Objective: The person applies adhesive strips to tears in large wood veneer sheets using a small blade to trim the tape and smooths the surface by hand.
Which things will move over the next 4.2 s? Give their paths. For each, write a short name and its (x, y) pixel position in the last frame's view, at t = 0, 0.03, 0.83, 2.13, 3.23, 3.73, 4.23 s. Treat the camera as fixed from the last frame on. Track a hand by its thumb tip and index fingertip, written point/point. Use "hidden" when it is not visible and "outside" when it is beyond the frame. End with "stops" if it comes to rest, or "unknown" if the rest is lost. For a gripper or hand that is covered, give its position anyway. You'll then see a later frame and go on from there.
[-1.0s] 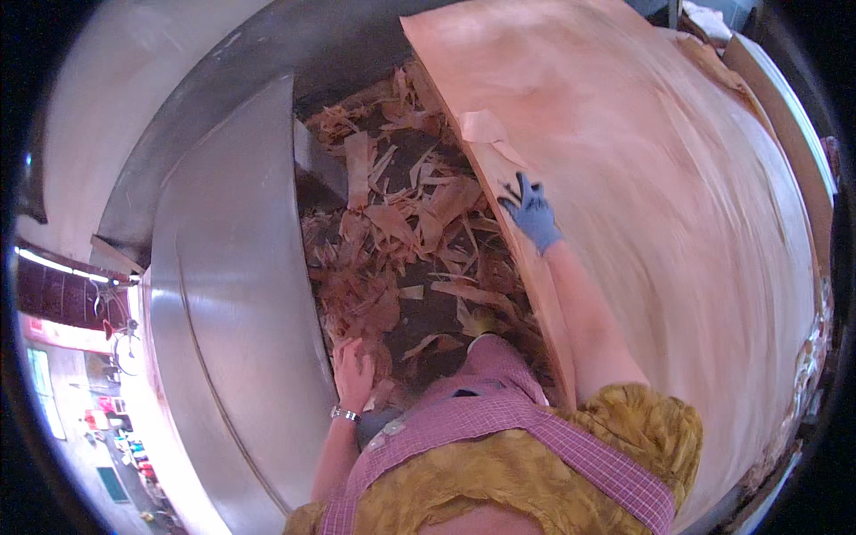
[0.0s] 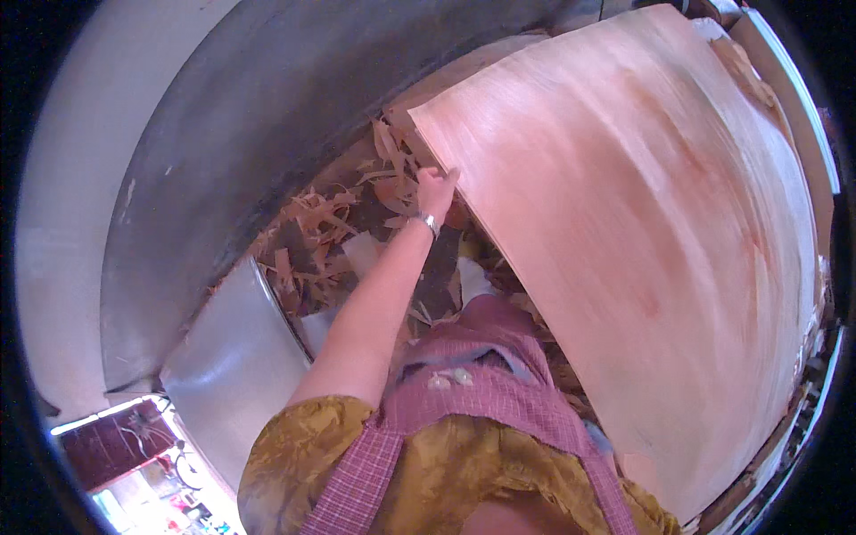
large pinkish wood veneer sheet: (629, 241) (629, 241) (606, 131) (547, 73) (529, 13) outside (601, 78)
small metal blade: hidden hidden (458, 171) (341, 104) (341, 41) (239, 40) hidden
left hand: (458, 170)/(438, 171) (454, 160)/(432, 162) (438, 122)/(424, 134) (452, 23)/(452, 29) outside/(434, 12) outside outside
right hand: (567, 436)/(574, 425) (564, 421)/(572, 412) (443, 157)/(434, 170) (342, 92)/(331, 109) (346, 23)/(345, 40) (279, 27)/(281, 52) (323, 116)/(319, 129)

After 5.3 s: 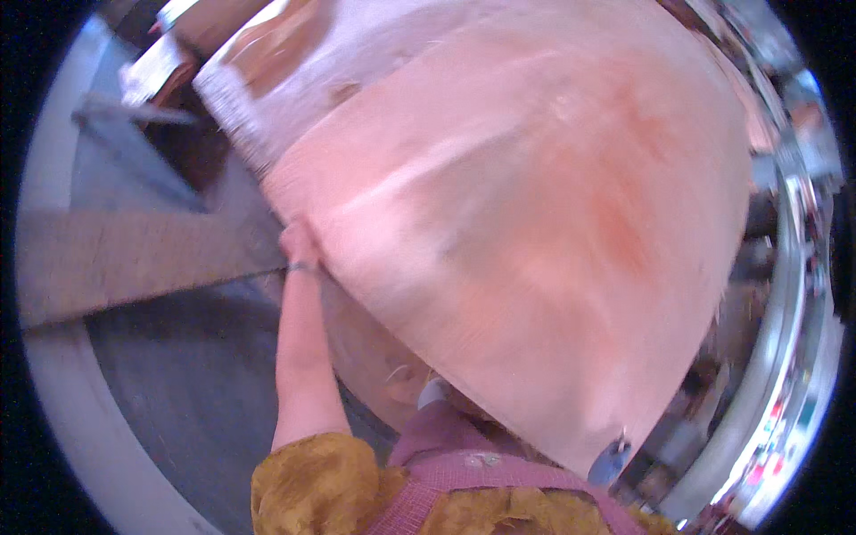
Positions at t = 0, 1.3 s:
large pinkish wood veneer sheet: (562, 201) (673, 346)
small metal blade: (623, 436) (586, 460)
left hand: (300, 209)/(295, 218) (599, 459)/(622, 438)
right hand: (616, 441)/(626, 441) (583, 458)/(579, 456)

